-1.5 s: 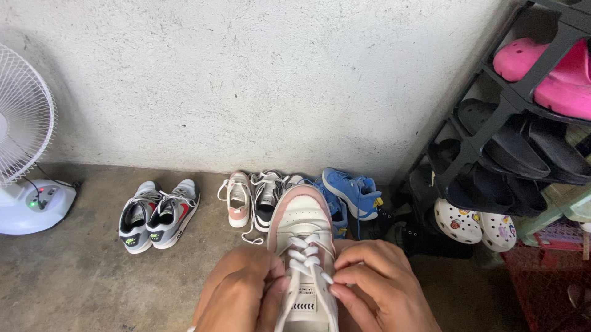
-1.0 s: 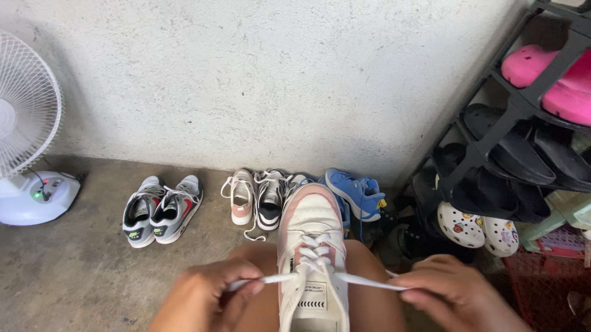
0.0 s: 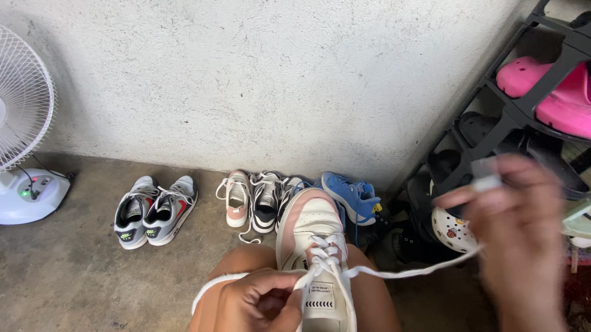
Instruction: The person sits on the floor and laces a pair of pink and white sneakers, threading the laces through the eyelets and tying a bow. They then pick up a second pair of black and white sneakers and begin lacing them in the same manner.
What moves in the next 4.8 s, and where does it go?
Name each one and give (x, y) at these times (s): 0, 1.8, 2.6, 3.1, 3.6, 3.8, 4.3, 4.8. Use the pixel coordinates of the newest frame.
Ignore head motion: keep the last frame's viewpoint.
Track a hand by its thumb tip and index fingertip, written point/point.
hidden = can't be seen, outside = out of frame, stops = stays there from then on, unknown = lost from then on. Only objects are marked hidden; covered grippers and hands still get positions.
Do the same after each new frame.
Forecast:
left hand: (300, 295)/(307, 278) (169, 310)/(163, 289) (94, 242)/(114, 230) (139, 242)/(148, 234) (182, 288)/(181, 281) (192, 284)/(190, 308) (258, 221)/(267, 214) (337, 301)/(337, 290)
right hand: (488, 211)/(484, 201) (333, 296)/(352, 225) (346, 302)/(353, 280) (341, 307)/(348, 284) (342, 306)/(348, 282) (342, 304)/(348, 282) (346, 307)/(351, 290) (358, 293)/(347, 280)

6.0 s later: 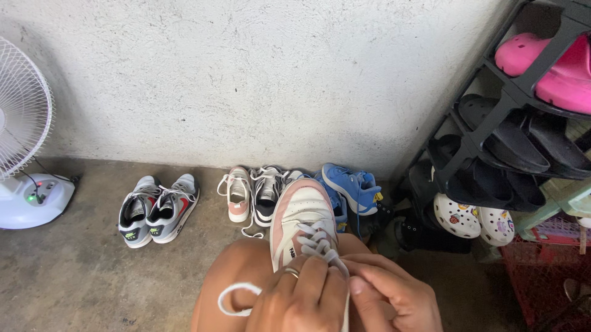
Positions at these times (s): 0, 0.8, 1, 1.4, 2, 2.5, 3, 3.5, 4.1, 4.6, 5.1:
pink and white sneaker: (307, 249) (309, 256) (308, 255) (303, 257) (306, 260) (308, 266) (308, 269) (312, 271) (311, 266) (307, 269) (306, 271)
left hand: (334, 289)/(329, 276) (312, 290)/(260, 224) (316, 292)/(281, 249) (299, 299)/(280, 275) (232, 301)/(226, 307) (271, 196)/(277, 189) (336, 225)/(341, 216) (335, 226)/(332, 235) (297, 240)/(297, 233) (310, 246)/(316, 244) (313, 234)/(314, 246)
right hand: (355, 281)/(344, 268) (554, 208)/(538, 201) (463, 231)/(462, 219) (327, 304)/(331, 290) (383, 279)/(379, 272) (309, 209)/(300, 189) (387, 164)/(361, 185) (393, 164)/(362, 174) (330, 199)/(330, 193) (319, 261)/(323, 236) (323, 265)/(325, 244)

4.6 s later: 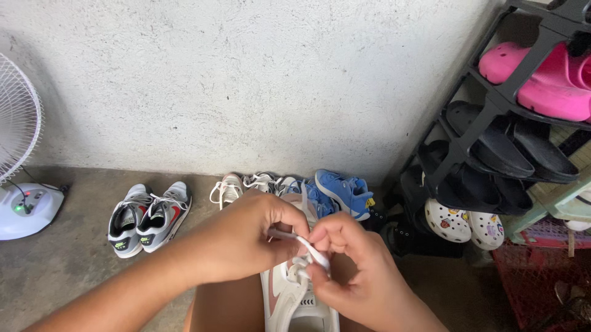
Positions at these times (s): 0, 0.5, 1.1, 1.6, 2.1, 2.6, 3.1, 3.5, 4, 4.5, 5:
pink and white sneaker: (297, 275) (296, 276) (294, 270) (296, 269) (298, 267) (303, 279) (299, 274) (311, 277) (298, 268) stops
left hand: (300, 252)/(306, 250) (303, 240)/(305, 251) (256, 275)/(263, 276) (282, 264)/(295, 259) (272, 255)/(289, 254) (315, 268)/(315, 247) (306, 273)/(309, 260) (310, 268)/(318, 252) (279, 285)/(267, 282) (264, 298)/(271, 296) (301, 284)/(273, 294)
right hand: (310, 267)/(313, 241) (312, 270)/(314, 249) (353, 250)/(362, 204) (316, 285)/(308, 263) (338, 292)/(342, 286) (344, 237)/(352, 232) (319, 280)/(319, 270) (330, 256)/(324, 254) (351, 271)/(358, 273) (339, 265)/(343, 257) (337, 282)/(346, 271)

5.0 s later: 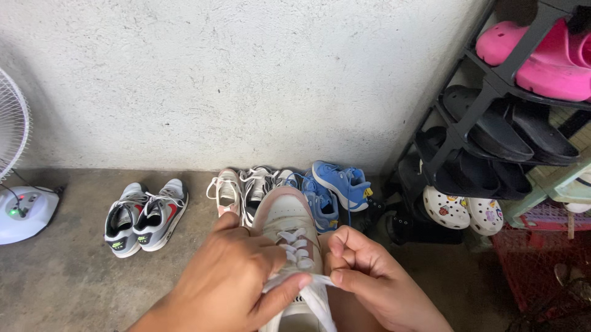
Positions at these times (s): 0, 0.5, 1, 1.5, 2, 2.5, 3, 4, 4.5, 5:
pink and white sneaker: (292, 262) (292, 264) (286, 263) (285, 264) (267, 258) (208, 163) (200, 194) (162, 197) stops
pink and white sneaker: (228, 193) (228, 193) (228, 193) (228, 193) (228, 193) (228, 193) (228, 193) (235, 197) (226, 195) (190, 157)
left hand: (295, 278)/(267, 288) (307, 299)/(274, 296) (230, 270)/(233, 302) (196, 268)/(212, 296) (240, 289)/(233, 275) (224, 211)/(218, 191) (197, 237)/(177, 221) (185, 217)/(155, 181) (191, 198)/(156, 162) (192, 155)/(156, 149)
right hand: (332, 274)/(341, 262) (334, 280)/(343, 264) (335, 286)/(340, 291) (337, 284)/(339, 282) (304, 287)/(304, 248) (250, 192)/(259, 151) (219, 202)/(221, 200) (233, 188)/(233, 176) (230, 184)/(229, 176) (206, 145)/(201, 136)

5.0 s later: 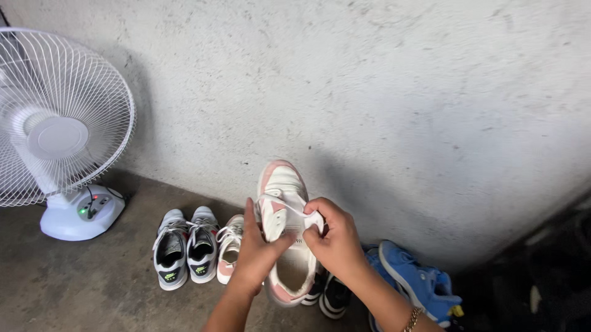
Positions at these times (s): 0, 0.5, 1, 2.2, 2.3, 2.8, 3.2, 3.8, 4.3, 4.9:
pink and white sneaker: (287, 231) (336, 241) (353, 255) (333, 252) (340, 252) (362, 259) (373, 266) (368, 265) stops
left hand: (290, 230)/(249, 203) (331, 248)/(289, 203) (351, 275)/(318, 206) (326, 268)/(306, 202) (333, 270)/(306, 202) (357, 266)/(330, 206) (372, 268)/(344, 215) (368, 277)/(339, 210) stops
right hand: (310, 224)/(308, 211) (365, 252)/(370, 213) (369, 215)/(372, 214) (394, 217)/(386, 213) (387, 210)/(382, 214) (409, 218)/(395, 208) (412, 238)/(409, 235) (398, 244)/(394, 233) (408, 237)/(402, 230) (402, 237)/(401, 238)

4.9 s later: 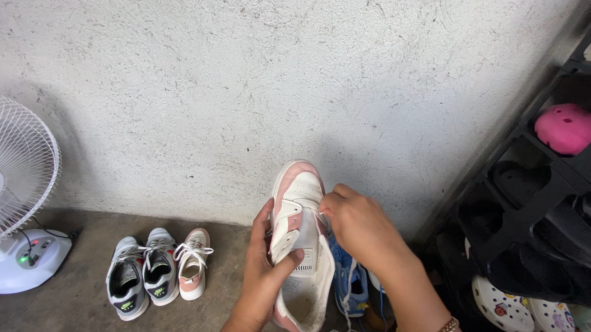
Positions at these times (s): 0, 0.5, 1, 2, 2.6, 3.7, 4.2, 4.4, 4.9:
pink and white sneaker: (300, 245) (292, 241) (291, 237) (311, 253) (312, 248) (306, 241) (326, 257) (306, 301) (316, 329)
left hand: (299, 253)/(273, 202) (293, 254)/(263, 200) (288, 251)/(263, 198) (296, 244)/(300, 214) (298, 242)/(309, 222) (303, 225)/(299, 217) (253, 223)/(250, 208) (224, 230)/(228, 237) (293, 269)/(298, 263)
right hand: (328, 212)/(328, 213) (316, 224)/(312, 202) (308, 216)/(308, 210) (327, 226)/(331, 204) (330, 230)/(330, 194) (315, 221)/(319, 195) (342, 231)/(342, 221) (328, 290)/(324, 273) (326, 298)/(333, 259)

